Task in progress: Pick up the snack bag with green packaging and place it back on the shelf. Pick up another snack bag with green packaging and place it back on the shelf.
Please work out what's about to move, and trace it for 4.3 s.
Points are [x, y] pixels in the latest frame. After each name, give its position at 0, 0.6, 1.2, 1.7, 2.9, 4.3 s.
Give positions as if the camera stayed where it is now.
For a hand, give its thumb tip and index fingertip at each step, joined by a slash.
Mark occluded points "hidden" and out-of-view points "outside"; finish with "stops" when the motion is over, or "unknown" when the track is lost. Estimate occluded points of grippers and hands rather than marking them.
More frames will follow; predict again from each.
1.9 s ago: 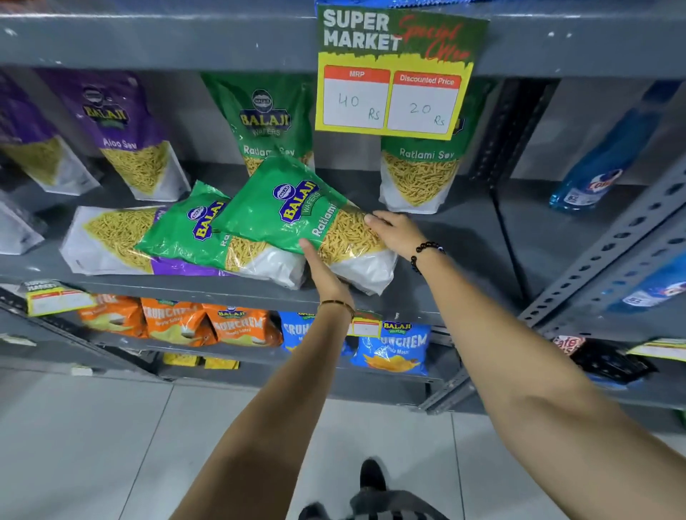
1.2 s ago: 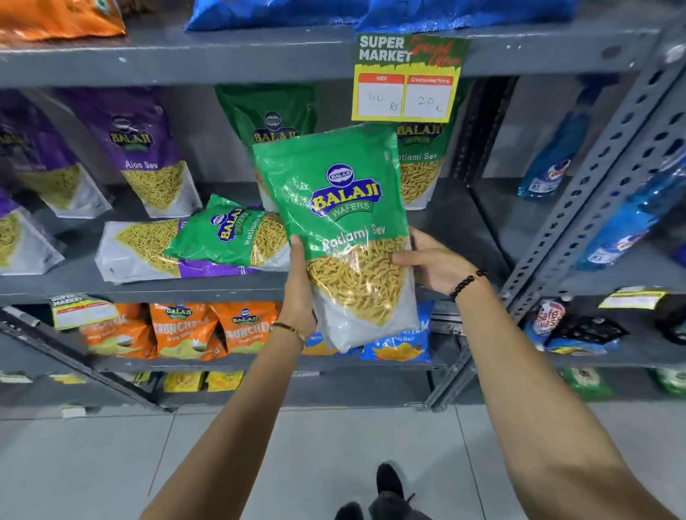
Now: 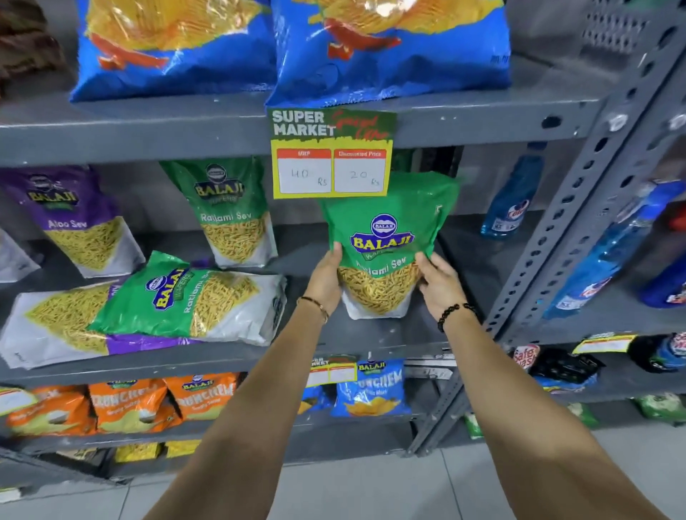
green Balaji Ratlami Sev bag: [188, 301] [188, 301] [184, 305] [193, 300] [101, 334] [239, 250]
purple Balaji Aloo Sev bag: [86, 322] [86, 322] [86, 322] [86, 322] [86, 322] [102, 318]
left hand: [343, 246]/[358, 244] [292, 304]/[310, 312] [185, 317]/[207, 333] [177, 323]/[208, 328] [67, 353]/[95, 363] [92, 268]/[99, 262]
right hand: [414, 259]/[410, 252] [415, 300]/[406, 308] [246, 279]/[272, 278] [236, 270]/[257, 276] [169, 422]/[181, 368] [236, 325]/[250, 327]

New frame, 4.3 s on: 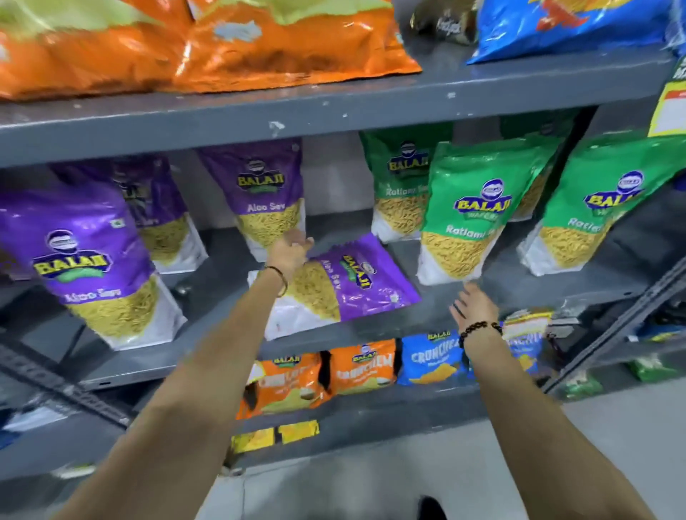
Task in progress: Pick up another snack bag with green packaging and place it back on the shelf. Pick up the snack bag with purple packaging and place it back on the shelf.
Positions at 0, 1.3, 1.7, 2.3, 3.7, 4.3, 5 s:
purple Balaji Aloo Sev bag: [332, 287] [280, 275] [265, 274] [265, 249] stops
left hand: [309, 244]/[303, 240] [242, 328]/[278, 305] [230, 330]/[263, 307] [246, 306]/[242, 291] [261, 320]/[240, 306] [179, 339]/[106, 354] [172, 331]/[105, 345]
right hand: [460, 283]/[457, 288] [349, 279]/[342, 263] [332, 280]/[326, 260] [317, 272]/[313, 261] [291, 320]/[305, 292] stops

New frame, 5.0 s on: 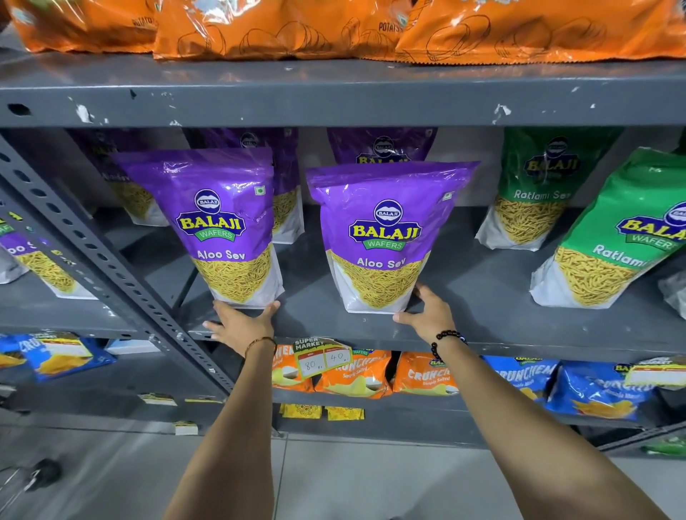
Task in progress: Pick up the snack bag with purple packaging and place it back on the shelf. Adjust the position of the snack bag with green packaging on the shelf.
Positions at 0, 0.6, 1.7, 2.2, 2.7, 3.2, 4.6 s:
green Balaji Ratlami Sev bag: [622, 234] [622, 234] [622, 234] [627, 235] [591, 240] [592, 240] [599, 241]
purple Balaji Aloo Sev bag: [383, 238] [382, 238] [349, 242] stops
left hand: [275, 300]/[216, 302] [275, 301]/[218, 301] [552, 318]/[518, 298] [576, 291]/[540, 280] [539, 296]/[514, 285] [537, 305]/[513, 289] [539, 338]/[512, 318]
right hand: [390, 315]/[408, 286] [384, 310]/[406, 287] [603, 323]/[639, 296] [605, 304]/[622, 276] [575, 308]/[588, 280] [571, 312]/[573, 296] [616, 334]/[625, 304]

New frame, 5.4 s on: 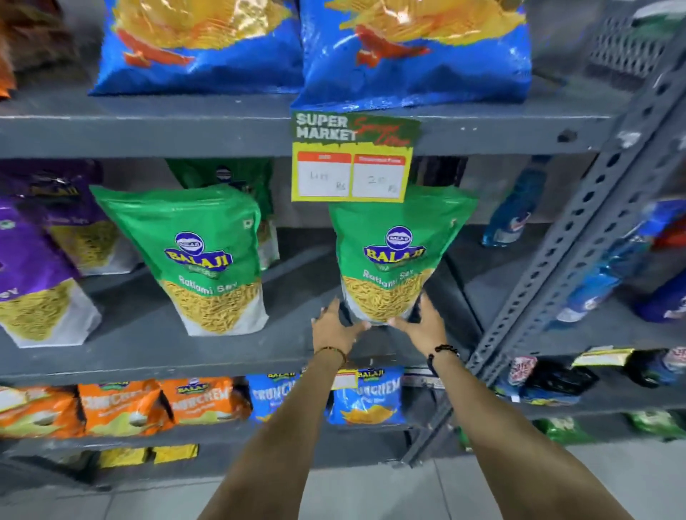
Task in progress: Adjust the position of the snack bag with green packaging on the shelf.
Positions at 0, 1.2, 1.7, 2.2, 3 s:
left hand: [373, 324]/[342, 307] [359, 321]/[344, 305] [360, 322]/[344, 304] [364, 321]/[348, 305] [359, 325]/[345, 305]

